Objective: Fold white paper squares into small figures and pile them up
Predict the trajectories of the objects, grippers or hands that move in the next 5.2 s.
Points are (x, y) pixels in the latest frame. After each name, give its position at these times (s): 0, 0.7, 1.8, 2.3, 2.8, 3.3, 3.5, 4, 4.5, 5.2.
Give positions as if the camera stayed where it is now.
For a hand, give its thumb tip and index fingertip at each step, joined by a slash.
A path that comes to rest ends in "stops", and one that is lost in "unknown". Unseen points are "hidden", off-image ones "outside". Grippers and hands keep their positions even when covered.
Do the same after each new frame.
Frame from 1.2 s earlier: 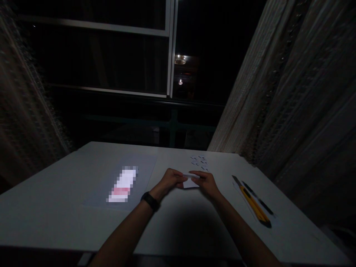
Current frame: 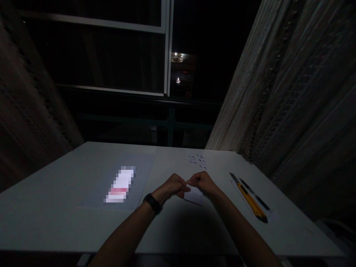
white paper square: (193, 195) (189, 184) (189, 183) (188, 181) (188, 179) (187, 176) (186, 174) (189, 175) (188, 177) (193, 180)
left hand: (192, 191)/(187, 191) (187, 181)/(182, 181) (189, 180)/(180, 181) (187, 176)/(180, 177) (185, 177)/(184, 175) (183, 171)/(181, 170) (182, 170)/(180, 167) (188, 172)/(189, 172) (188, 177)/(188, 182) (193, 183)/(187, 191)
right hand: (187, 183)/(188, 184) (190, 176)/(191, 178) (190, 176)/(190, 178) (191, 177)/(190, 177) (194, 180)/(190, 175) (192, 177)/(189, 174) (191, 177)/(189, 166) (184, 179)/(187, 176) (188, 177)/(189, 170) (192, 174)/(194, 177)

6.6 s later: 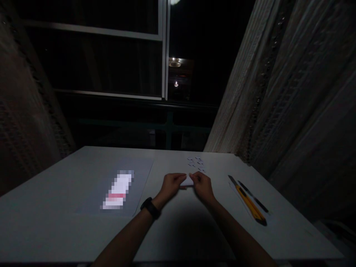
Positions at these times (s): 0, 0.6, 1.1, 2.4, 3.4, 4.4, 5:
left hand: (187, 177)/(189, 178) (186, 178)/(187, 181) (186, 178)/(184, 187) (186, 180)/(184, 178) (187, 180)/(186, 187) (184, 174)/(185, 173) (178, 170)/(177, 167)

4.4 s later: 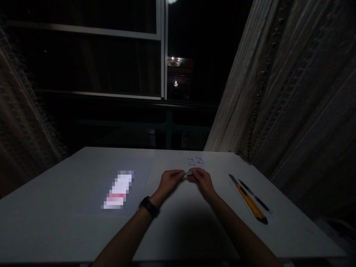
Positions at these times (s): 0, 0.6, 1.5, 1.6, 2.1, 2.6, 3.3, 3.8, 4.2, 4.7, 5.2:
white paper square: (188, 174) (183, 178) (183, 176) (184, 177) (185, 176) (185, 173) (183, 173) (185, 175) (183, 174) (185, 182) (186, 182)
left hand: (184, 174)/(185, 173) (178, 169)/(178, 167) (178, 169)/(179, 174) (179, 168)/(179, 175) (175, 165)/(177, 169) (181, 172)/(179, 168) (179, 171)/(178, 169) (181, 173)/(181, 171) (184, 175)/(181, 176) (187, 177)/(185, 179) (189, 182)/(184, 181)
right hand: (193, 170)/(191, 171) (189, 179)/(191, 172) (192, 172)/(192, 182) (190, 174)/(194, 185) (190, 182)/(193, 175) (192, 175)/(195, 167) (193, 178)/(190, 173) (194, 173)/(190, 168) (190, 176)/(185, 176) (187, 182)/(187, 178) (190, 173)/(190, 181)

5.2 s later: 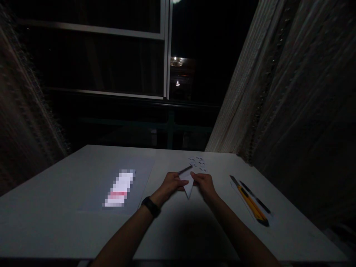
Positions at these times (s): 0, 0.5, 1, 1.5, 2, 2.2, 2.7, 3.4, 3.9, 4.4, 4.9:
white paper square: (187, 182) (184, 175) (180, 176) (181, 178) (183, 177) (183, 177) (184, 172) (185, 172) (182, 180) (184, 183) (183, 178)
left hand: (190, 182)/(185, 181) (184, 173)/(181, 177) (181, 172)/(181, 172) (182, 173)/(180, 177) (180, 171)/(180, 173) (181, 172)/(181, 172) (183, 172)/(182, 174) (185, 179)/(185, 171) (190, 186)/(188, 181) (188, 175)/(187, 175) (184, 171)/(184, 169)
right hand: (192, 174)/(191, 181) (186, 177)/(188, 185) (181, 183)/(184, 190) (180, 188)/(185, 169) (191, 187)/(183, 181) (189, 187)/(183, 179) (191, 178)/(189, 178) (193, 175)/(193, 177) (188, 182)/(189, 184) (190, 172)/(192, 177) (187, 165)/(188, 165)

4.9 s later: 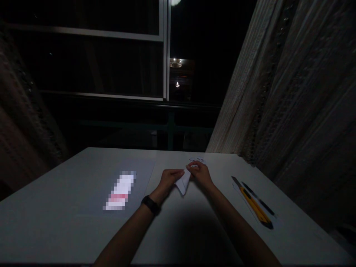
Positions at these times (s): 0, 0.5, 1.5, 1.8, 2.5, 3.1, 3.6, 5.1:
white paper square: (184, 181) (180, 177) (187, 181) (189, 183) (186, 180) (189, 181) stops
left hand: (185, 173)/(185, 171) (180, 169)/(178, 166) (186, 174)/(185, 170) (188, 175)/(189, 171) (183, 173)/(183, 169) (187, 179)/(188, 166) (192, 163)/(192, 159) (192, 172)/(193, 168)
right hand: (188, 167)/(189, 167) (183, 172)/(184, 170) (190, 169)/(191, 173) (192, 167)/(193, 171) (188, 171)/(187, 173) (190, 169)/(190, 172) (190, 171)/(190, 172) (195, 169)/(195, 168)

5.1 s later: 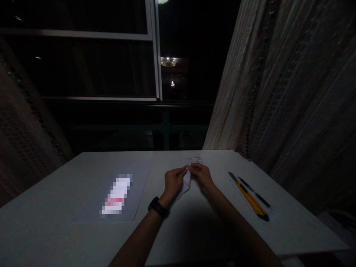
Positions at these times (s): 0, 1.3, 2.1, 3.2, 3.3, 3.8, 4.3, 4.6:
left hand: (186, 171)/(187, 167) (188, 172)/(190, 169) (188, 172)/(189, 168) (185, 171)/(186, 168) (185, 171)/(185, 168) (181, 169)/(181, 166) (178, 167)/(178, 164) (177, 166)/(176, 163)
right hand: (189, 168)/(190, 166) (192, 167)/(193, 168) (191, 167)/(192, 170) (188, 169)/(188, 175) (188, 169)/(188, 175) (184, 171)/(185, 178) stops

